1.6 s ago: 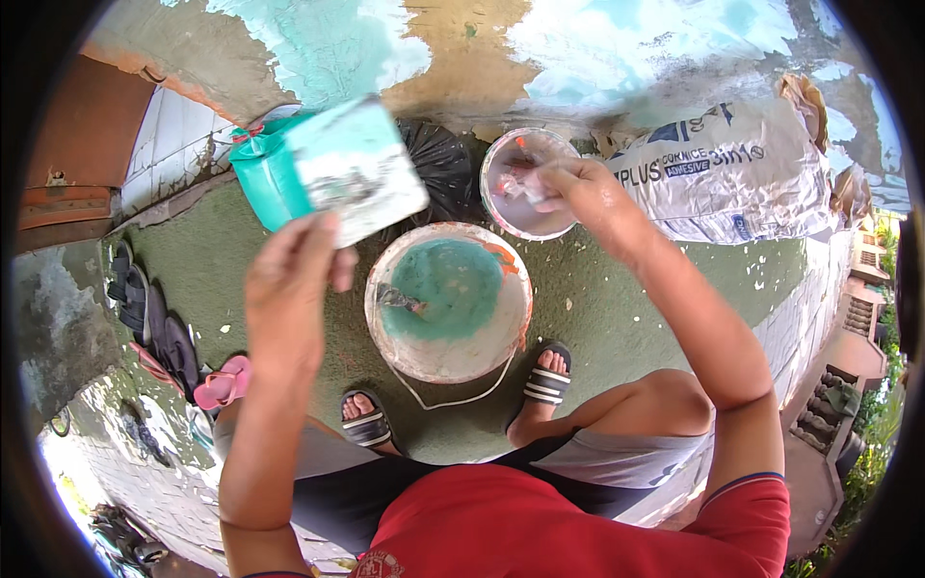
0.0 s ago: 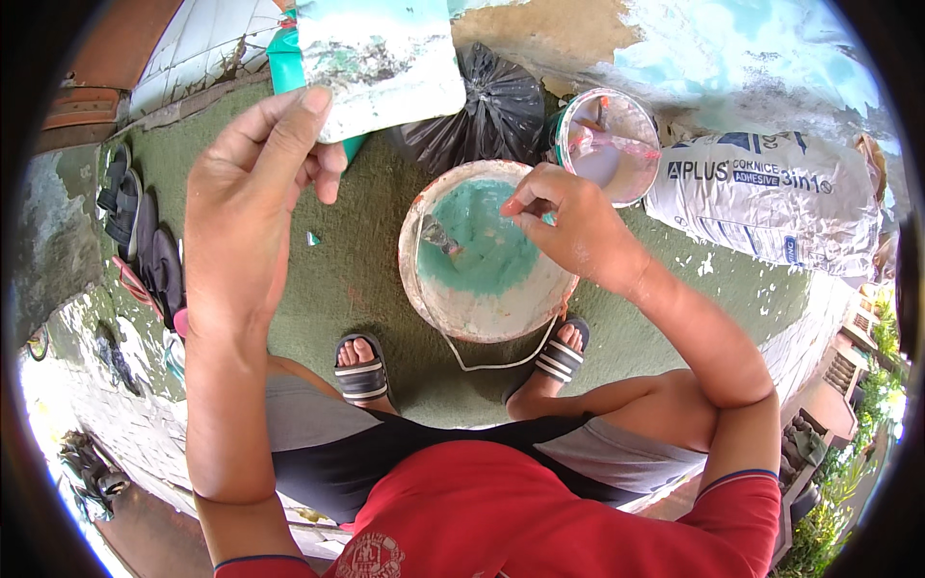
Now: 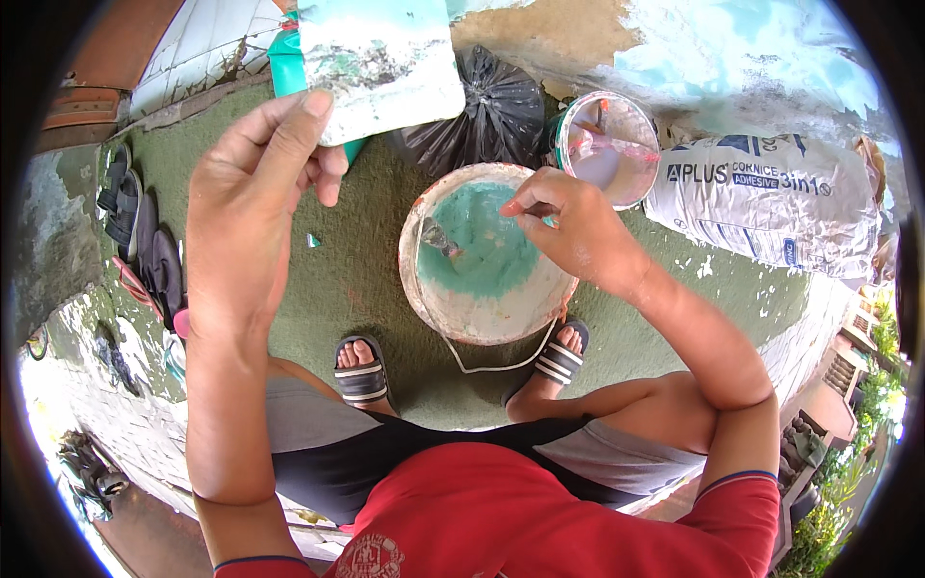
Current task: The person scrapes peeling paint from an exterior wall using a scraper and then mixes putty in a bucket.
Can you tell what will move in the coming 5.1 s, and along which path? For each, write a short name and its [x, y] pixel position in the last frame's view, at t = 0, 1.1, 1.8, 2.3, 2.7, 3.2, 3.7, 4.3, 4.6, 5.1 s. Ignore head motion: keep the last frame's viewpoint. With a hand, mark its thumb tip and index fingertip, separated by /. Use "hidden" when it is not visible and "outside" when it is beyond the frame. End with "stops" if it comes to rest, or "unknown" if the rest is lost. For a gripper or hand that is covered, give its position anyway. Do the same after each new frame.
square paint-stained scraper blade: [380, 64] [374, 60] [381, 73] [367, 78] [378, 76] [406, 93] [391, 87] [423, 106] [451, 128] [611, 143]
left hand: [318, 102]/[338, 104] [317, 98]/[335, 103] [325, 120]/[343, 118] [318, 116]/[340, 123] [323, 115]/[343, 122] [351, 133]/[363, 137] [345, 127]/[360, 129] [379, 142]/[386, 148] [416, 166]/[419, 174] [450, 262]/[400, 247]
right hand: [527, 223]/[513, 212] [592, 185]/[579, 197] [558, 172]/[569, 182] [578, 186]/[576, 183] [593, 159]/[602, 170] [503, 233]/[499, 234] [588, 181]/[590, 184] [521, 232]/[514, 216] [528, 242]/[512, 228] [658, 166]/[657, 181]

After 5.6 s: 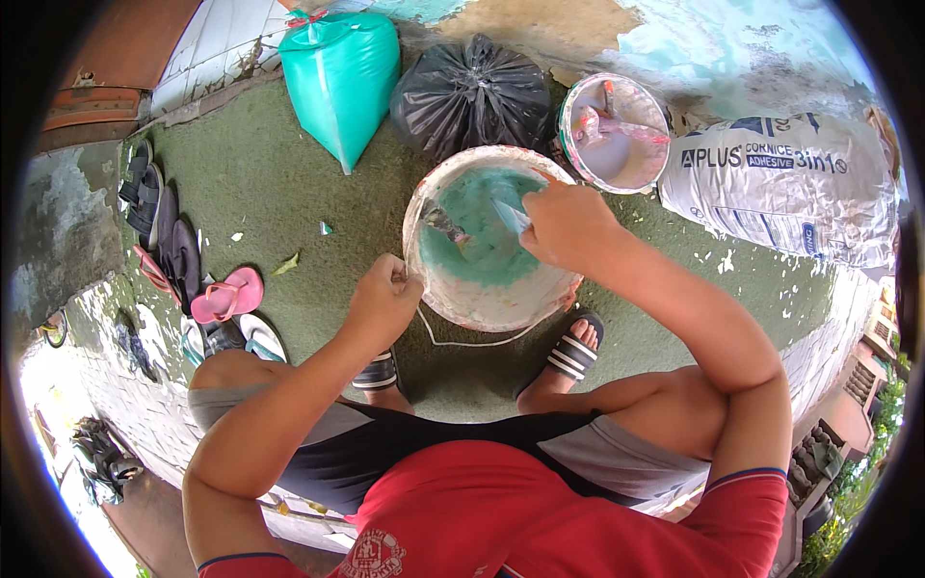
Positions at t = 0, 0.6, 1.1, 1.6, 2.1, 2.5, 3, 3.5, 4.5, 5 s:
square paint-stained scraper blade: [512, 214] [516, 193] stops
small putty knife with dark handle: [445, 225] [454, 223] [516, 226] [475, 232] [478, 255] [494, 253] [490, 224] [509, 231] [495, 254] [514, 256]
left hand: [419, 279]/[403, 280] [426, 273]/[418, 255] [421, 270]/[417, 253] [421, 269]/[421, 259] [420, 269]/[422, 258] [419, 269]/[418, 258] [420, 267]/[421, 257] [418, 270]/[419, 256] [418, 269]/[419, 260] [489, 223]/[511, 193]
right hand: [531, 237]/[548, 226] [457, 243]/[468, 220] [522, 243]/[525, 219] [514, 275]/[492, 251] [524, 276]/[507, 263] [542, 270]/[515, 253] [534, 253]/[510, 232] [516, 242]/[516, 227] [535, 292]/[512, 269] [543, 291]/[538, 283]

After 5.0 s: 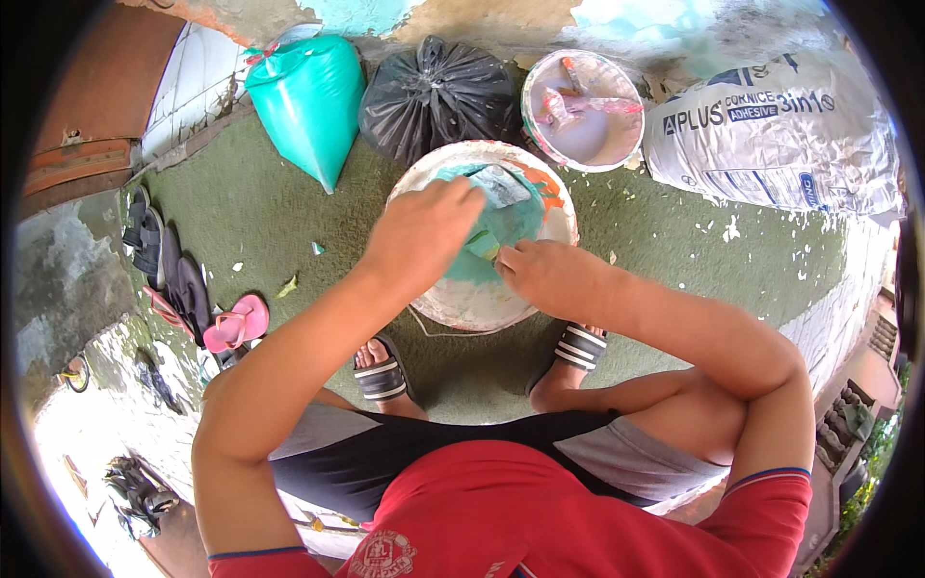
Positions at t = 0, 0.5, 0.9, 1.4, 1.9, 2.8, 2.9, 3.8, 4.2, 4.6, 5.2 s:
square paint-stained scraper blade: [499, 186] [491, 176] [488, 178] [474, 208] [438, 233] [401, 206] [397, 206] [403, 200] stops
small putty knife with dark handle: [490, 251] [498, 256] [504, 263] [506, 235] [507, 221] [478, 202] [469, 224] [469, 197] [469, 210] [483, 229] [466, 214]
left hand: [463, 222]/[480, 189] [490, 203]/[500, 191] [480, 213]/[493, 198] [452, 236]/[455, 227] [407, 261]/[398, 252] [364, 233]/[350, 228] [358, 234]/[341, 228] [360, 229]/[347, 223] stops
right hand: [532, 284]/[526, 275] [532, 291]/[530, 284] [530, 289]/[531, 282] [548, 271]/[533, 253] [542, 257]/[526, 227] [495, 242]/[485, 213] [497, 265]/[484, 238] [510, 220]/[480, 200] [509, 236]/[481, 218] [526, 257]/[500, 233] [505, 253]/[483, 225]

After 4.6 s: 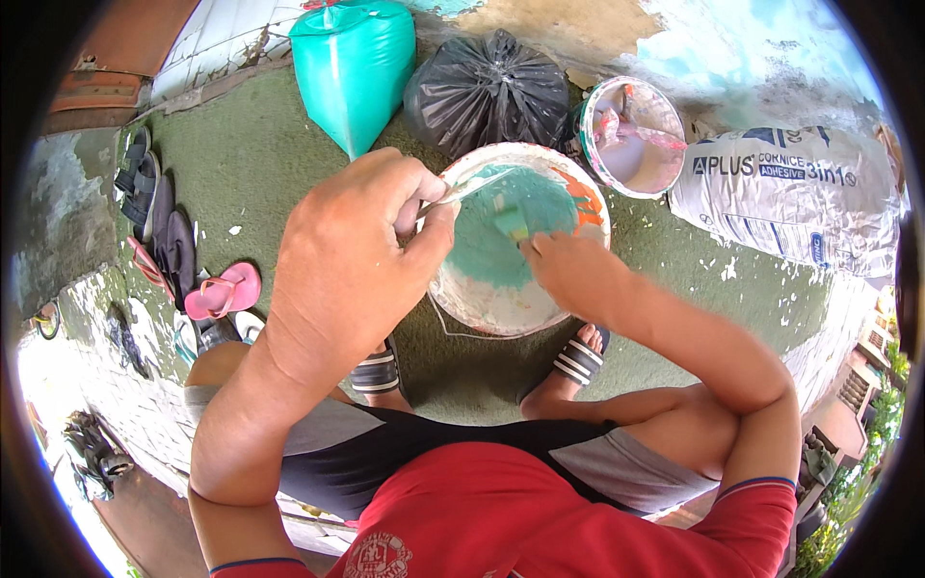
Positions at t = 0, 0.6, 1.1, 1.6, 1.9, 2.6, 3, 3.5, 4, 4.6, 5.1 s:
small putty knife with dark handle: [517, 233] [504, 214] [498, 219] [493, 245] [487, 229] [510, 261] [517, 254] [505, 263] [526, 241] [533, 220] [529, 228]
right hand: [556, 267]/[533, 240] [537, 260]/[519, 228] [529, 261]/[515, 241] [532, 290]/[508, 263] [527, 277]/[500, 248] [555, 292]/[528, 267] [557, 290]/[535, 265] [547, 297]/[525, 273] [532, 255]/[533, 247] [533, 223]/[527, 224] [535, 233]/[527, 228]

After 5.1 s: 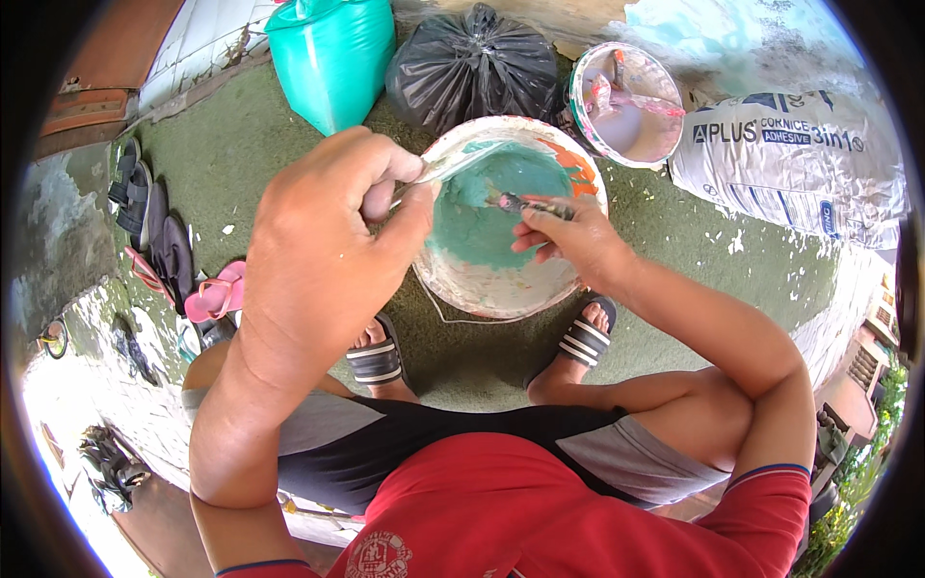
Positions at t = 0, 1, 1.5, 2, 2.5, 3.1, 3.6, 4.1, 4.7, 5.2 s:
square paint-stained scraper blade: [455, 162] [454, 167] [453, 169] [461, 168] [460, 170] [445, 178] [450, 174] stops
small putty knife with dark handle: [522, 205] [515, 240] [502, 230] [525, 222] [531, 226] [555, 218] [544, 246] [532, 245] [510, 194] [506, 218]
right hand: [528, 210]/[521, 206] [529, 252]/[520, 231] [541, 272]/[518, 241] [563, 259]/[542, 230] [551, 257]/[549, 228] [559, 238]/[561, 215] [544, 255]/[551, 246] [545, 259]/[535, 237] [547, 234]/[527, 203] [543, 247]/[527, 226]

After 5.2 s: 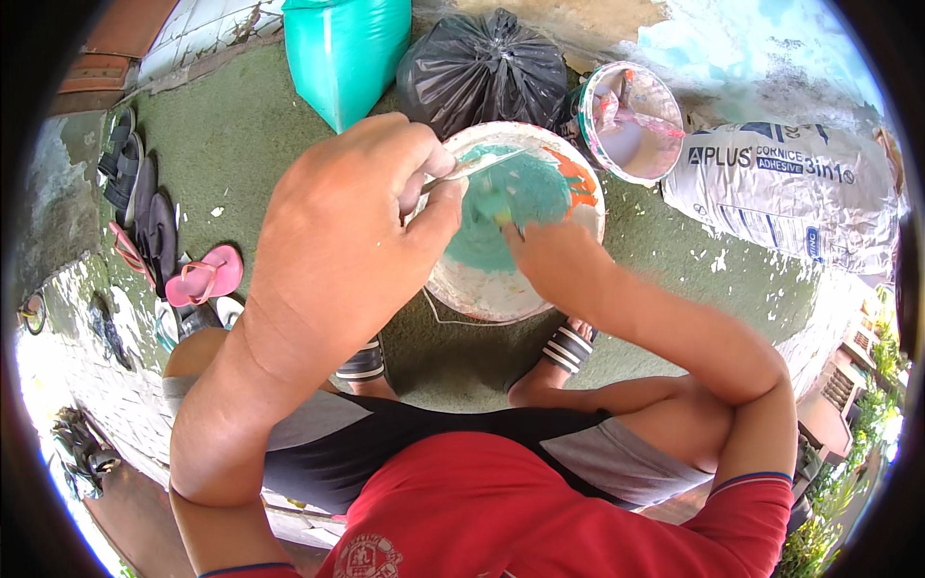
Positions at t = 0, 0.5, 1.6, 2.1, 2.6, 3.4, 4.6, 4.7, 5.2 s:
small putty knife with dark handle: [506, 221] [529, 185] [571, 183] [530, 180] [511, 176] [494, 179] [479, 203] [471, 204] [482, 222]
left hand: [446, 185]/[434, 169] [446, 178]/[434, 163] [437, 172]/[428, 156] [433, 169]/[423, 161] [428, 170]/[421, 164] [424, 174]/[412, 169] stops
right hand: [540, 252]/[525, 230] [554, 209]/[551, 193] [577, 200]/[586, 184] [552, 191]/[537, 165] [540, 192]/[523, 174] [536, 196]/[524, 189] [525, 219]/[514, 216] [516, 222]/[497, 214] [515, 239]/[516, 238]

